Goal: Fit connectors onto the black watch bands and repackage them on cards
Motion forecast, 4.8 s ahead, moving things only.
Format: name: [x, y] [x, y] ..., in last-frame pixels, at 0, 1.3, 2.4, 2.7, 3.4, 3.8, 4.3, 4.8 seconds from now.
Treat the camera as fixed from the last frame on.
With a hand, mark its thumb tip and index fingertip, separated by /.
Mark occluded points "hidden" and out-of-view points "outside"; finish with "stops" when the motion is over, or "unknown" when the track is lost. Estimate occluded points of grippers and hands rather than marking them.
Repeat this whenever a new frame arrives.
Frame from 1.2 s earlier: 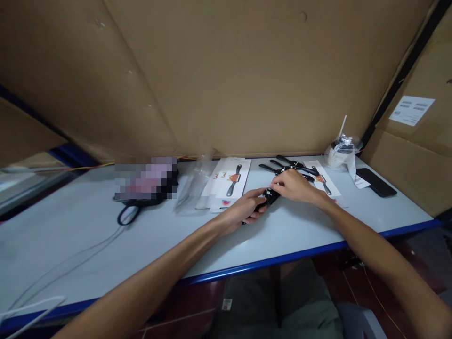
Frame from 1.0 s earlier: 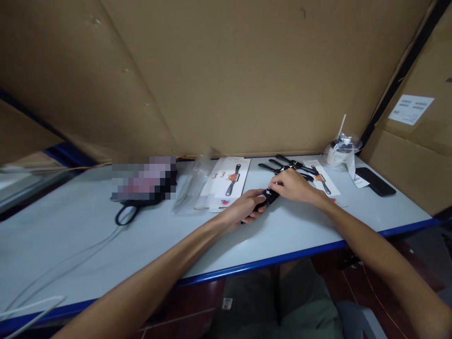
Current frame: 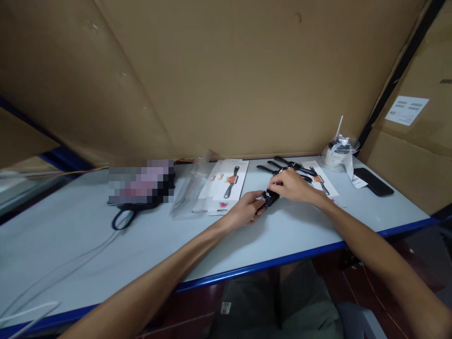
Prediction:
black two-handled spokeshave tool: [269, 197] [270, 196] [268, 183] [266, 184] [261, 179] [265, 179] stops
left hand: [270, 201]/[266, 203] [268, 201]/[270, 203] [259, 193]/[263, 179] [257, 192]/[261, 176] [263, 182]/[262, 185] [267, 184]/[263, 188] stops
right hand: [273, 186]/[275, 195] [273, 186]/[275, 195] [264, 187]/[265, 189] [264, 183]/[266, 195] [276, 157]/[276, 175] [265, 167]/[269, 183] [261, 172]/[268, 185] [263, 172]/[271, 189]

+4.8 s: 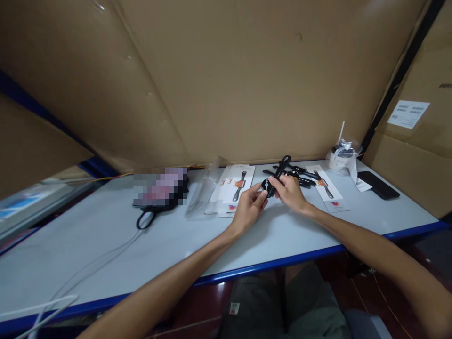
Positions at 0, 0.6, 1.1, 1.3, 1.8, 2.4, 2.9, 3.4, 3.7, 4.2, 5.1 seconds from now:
black two-handled spokeshave tool: [270, 185] [267, 181] [271, 182] [271, 184] [263, 184] [287, 190] stops
clear plastic blister shell: [204, 189] [204, 189] [204, 189] [204, 189] [204, 189] [204, 189] [206, 184] [213, 183] [214, 184] [223, 162] [228, 170]
left hand: [273, 190]/[271, 193] [264, 188]/[267, 181] [264, 192]/[268, 180] [263, 194]/[267, 180] [267, 192]/[265, 190] [266, 194]/[273, 192] [213, 180]/[215, 179] [217, 180]/[217, 180] [225, 179]/[216, 173] [227, 159]/[223, 151] [224, 160]/[242, 160]
right hand: [268, 176]/[275, 192] [271, 175]/[274, 187] [267, 184]/[270, 197] [268, 184]/[269, 198] [265, 182]/[270, 196] [277, 185]/[278, 185] [283, 183]/[284, 186] [286, 182]/[286, 185] [286, 182]/[286, 185] [287, 173]/[289, 178] [252, 222]/[242, 192]

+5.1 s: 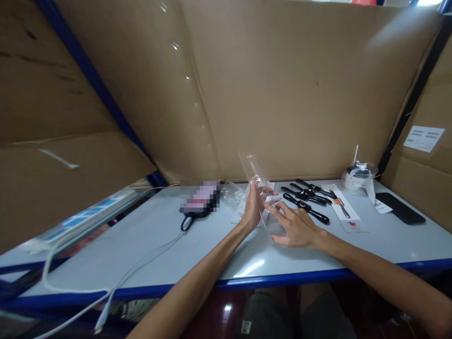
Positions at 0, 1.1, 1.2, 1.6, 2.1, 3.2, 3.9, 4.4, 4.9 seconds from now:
clear plastic blister shell: [256, 186] [292, 177] [292, 176] [260, 177] [262, 193] [261, 197] [278, 205] stops
left hand: [253, 178]/[265, 178] [264, 197]/[254, 211] [260, 192]/[253, 206] [272, 186]/[277, 184] [254, 179]/[272, 181] [245, 180]/[268, 188] [267, 183]/[288, 196] [264, 182]/[285, 193] [264, 186]/[287, 198]
right hand: [271, 235]/[264, 206] [309, 176]/[300, 182] [309, 177]/[301, 181] [287, 193]/[278, 195] [267, 223]/[273, 240] [277, 202]/[294, 219] [286, 197]/[290, 205] stops

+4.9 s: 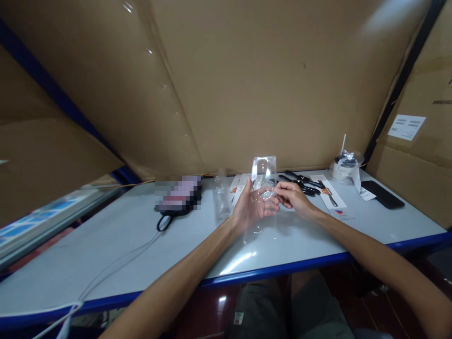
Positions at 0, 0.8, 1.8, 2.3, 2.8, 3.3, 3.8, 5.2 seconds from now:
white and yellow backing card: [328, 193] [328, 193] [337, 200] [337, 199] [336, 199] [335, 199] [336, 201] [352, 236]
right hand: [273, 189]/[279, 197] [286, 177]/[288, 189] [351, 221]/[343, 217] [355, 221]/[349, 217] [355, 219]/[351, 218] [355, 219]/[351, 218] [357, 223]/[349, 220] [393, 280]/[367, 247]

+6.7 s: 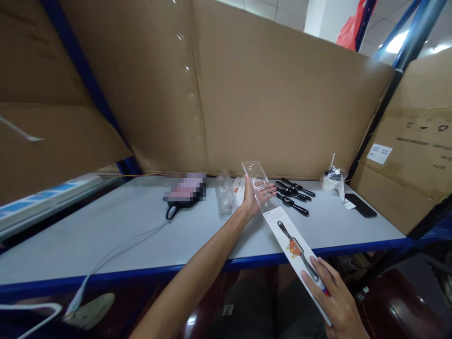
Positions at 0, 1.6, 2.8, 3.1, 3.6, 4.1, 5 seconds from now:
white and yellow backing card: [298, 252] [326, 212] [326, 212] [326, 212] [326, 212] [326, 213] [329, 234]
black two-handled spokeshave tool: [297, 186] [298, 185] [267, 186] [266, 187] [262, 190] stops
left hand: [245, 175]/[264, 178] [250, 175]/[268, 182] [251, 175]/[265, 177] [251, 177]/[265, 177] [256, 180]/[270, 182] [250, 181]/[264, 183] [250, 183]/[264, 183]
right hand: [323, 300]/[303, 276] [302, 194]/[306, 193] [273, 196]/[265, 186] [273, 196]/[263, 186] [271, 198]/[266, 198] [325, 214]/[322, 211] [348, 267]/[325, 241]

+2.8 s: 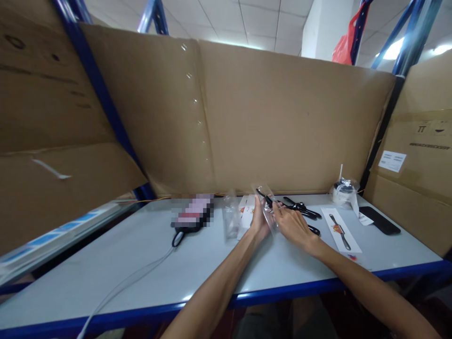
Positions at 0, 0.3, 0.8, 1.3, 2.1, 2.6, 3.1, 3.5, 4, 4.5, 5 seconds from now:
white and yellow backing card: [340, 230] [340, 230] [340, 230] [341, 232] [347, 257] [347, 275] [325, 284] [310, 290] [308, 298] [324, 280] [354, 259]
black two-handled spokeshave tool: [274, 206] [272, 207] [268, 210] [267, 212] [267, 211] [268, 210] [267, 210] [267, 210] [267, 209] [264, 210] [268, 208]
right hand: [282, 216]/[272, 204] [281, 215]/[270, 205] [279, 218]/[273, 218] [340, 234]/[337, 230] [376, 301]/[344, 267] outside/[364, 319] unknown

